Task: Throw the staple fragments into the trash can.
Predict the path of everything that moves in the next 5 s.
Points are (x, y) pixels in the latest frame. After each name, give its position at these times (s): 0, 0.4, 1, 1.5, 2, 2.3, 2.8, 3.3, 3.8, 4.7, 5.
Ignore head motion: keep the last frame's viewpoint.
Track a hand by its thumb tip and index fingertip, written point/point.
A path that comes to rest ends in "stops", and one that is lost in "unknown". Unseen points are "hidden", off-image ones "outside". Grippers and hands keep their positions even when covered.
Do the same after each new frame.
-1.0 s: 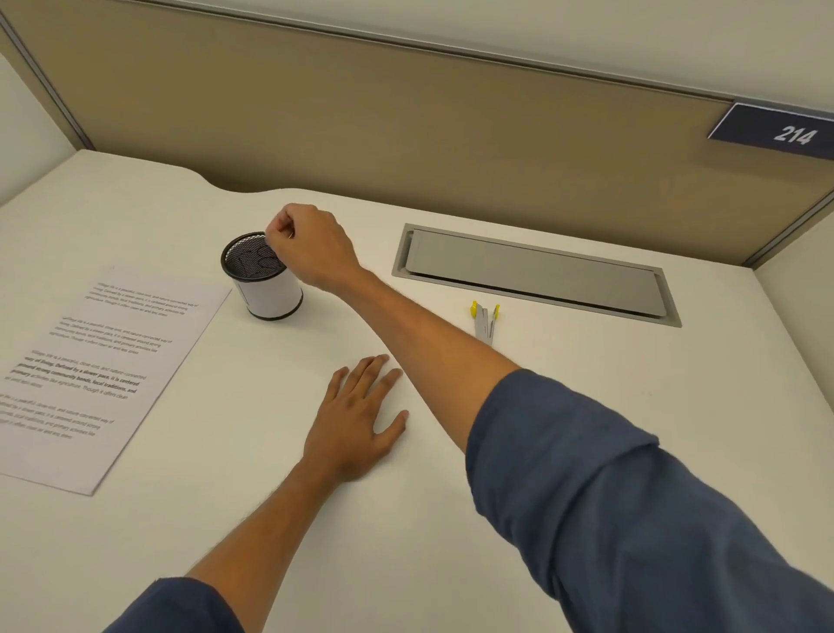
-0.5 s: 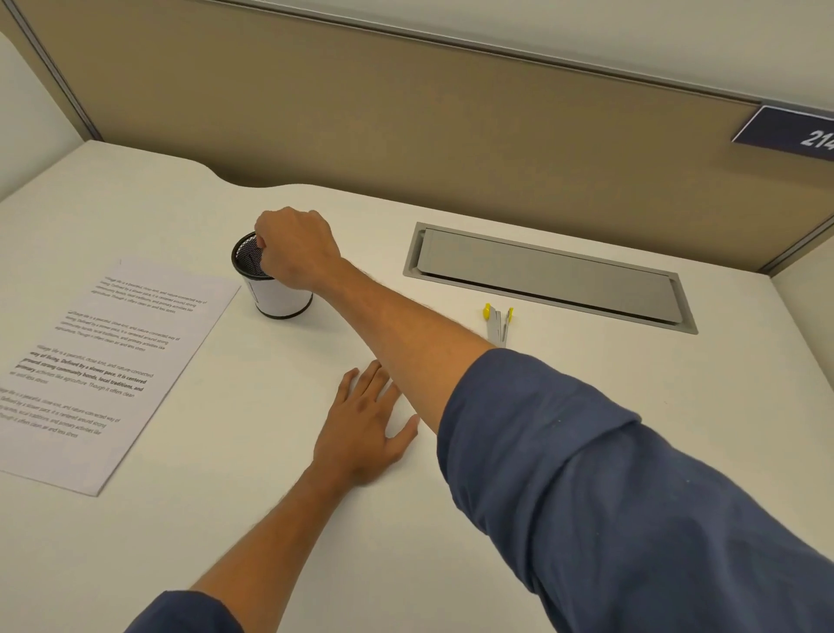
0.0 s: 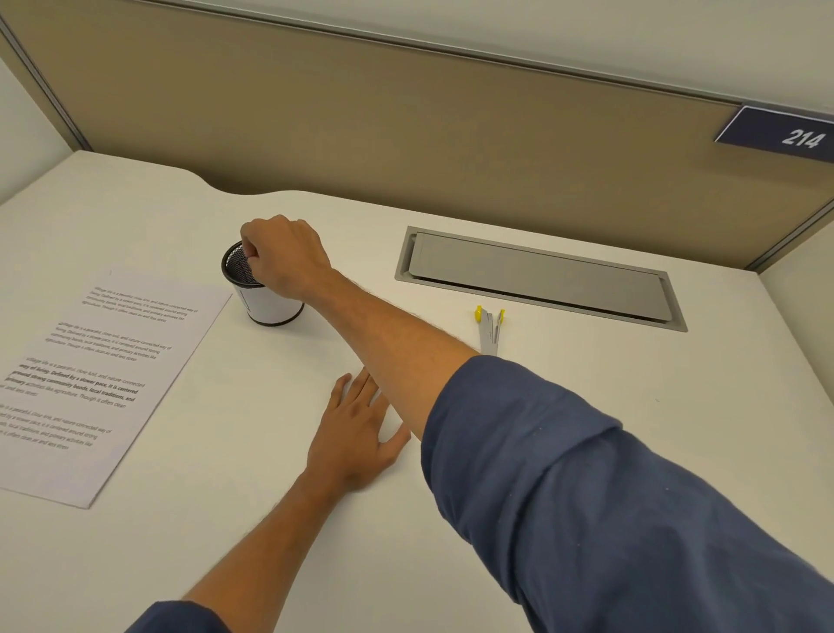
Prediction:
small metal staple fragment: hidden hidden hidden hidden hidden (662, 396) (668, 394) (669, 392) (677, 397) (625, 393) (601, 382)
right hand: (265, 253)/(255, 252) (309, 266)/(307, 262) (551, 393)/(538, 371) (565, 418)/(583, 388) (673, 417)/(671, 399) (673, 406)/(661, 398) (675, 400)/(669, 398) (680, 401)/(669, 395) (681, 398)/(680, 395) (636, 395)/(629, 398) (612, 383)/(605, 386)

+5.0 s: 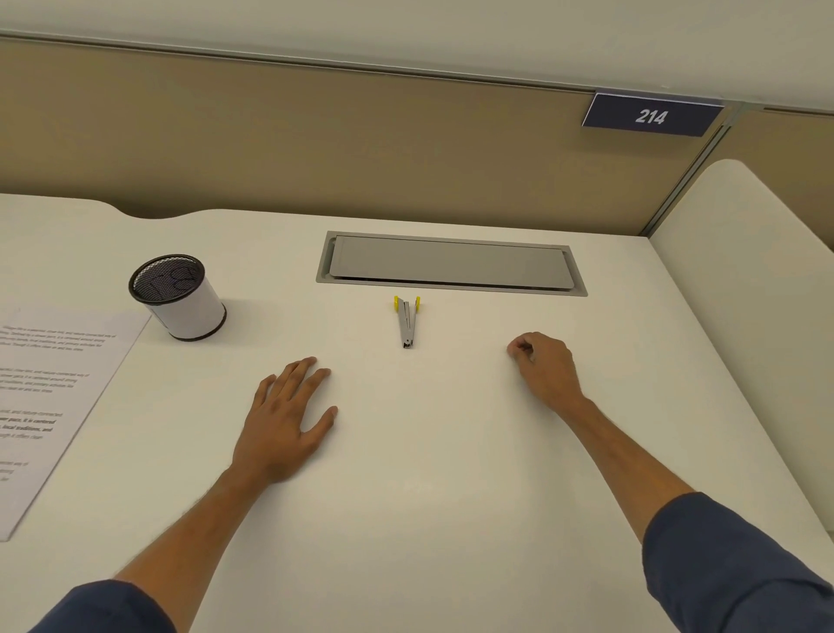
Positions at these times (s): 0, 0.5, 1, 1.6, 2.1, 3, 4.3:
small metal staple fragment: (509, 350) (520, 351) (530, 352) (574, 357) (530, 353) (430, 343) (160, 277)
left hand: (329, 408)/(325, 371) (329, 409)/(325, 372) (329, 408)/(324, 371) (329, 409)/(324, 372) (329, 409)/(325, 372) (324, 411)/(321, 371) (279, 412)/(277, 368)
right hand: (518, 349)/(513, 353) (524, 351)/(516, 352) (542, 352)/(535, 358) (587, 361)/(579, 363) (587, 355)/(583, 361) (433, 338)/(424, 344) (173, 276)/(167, 275)

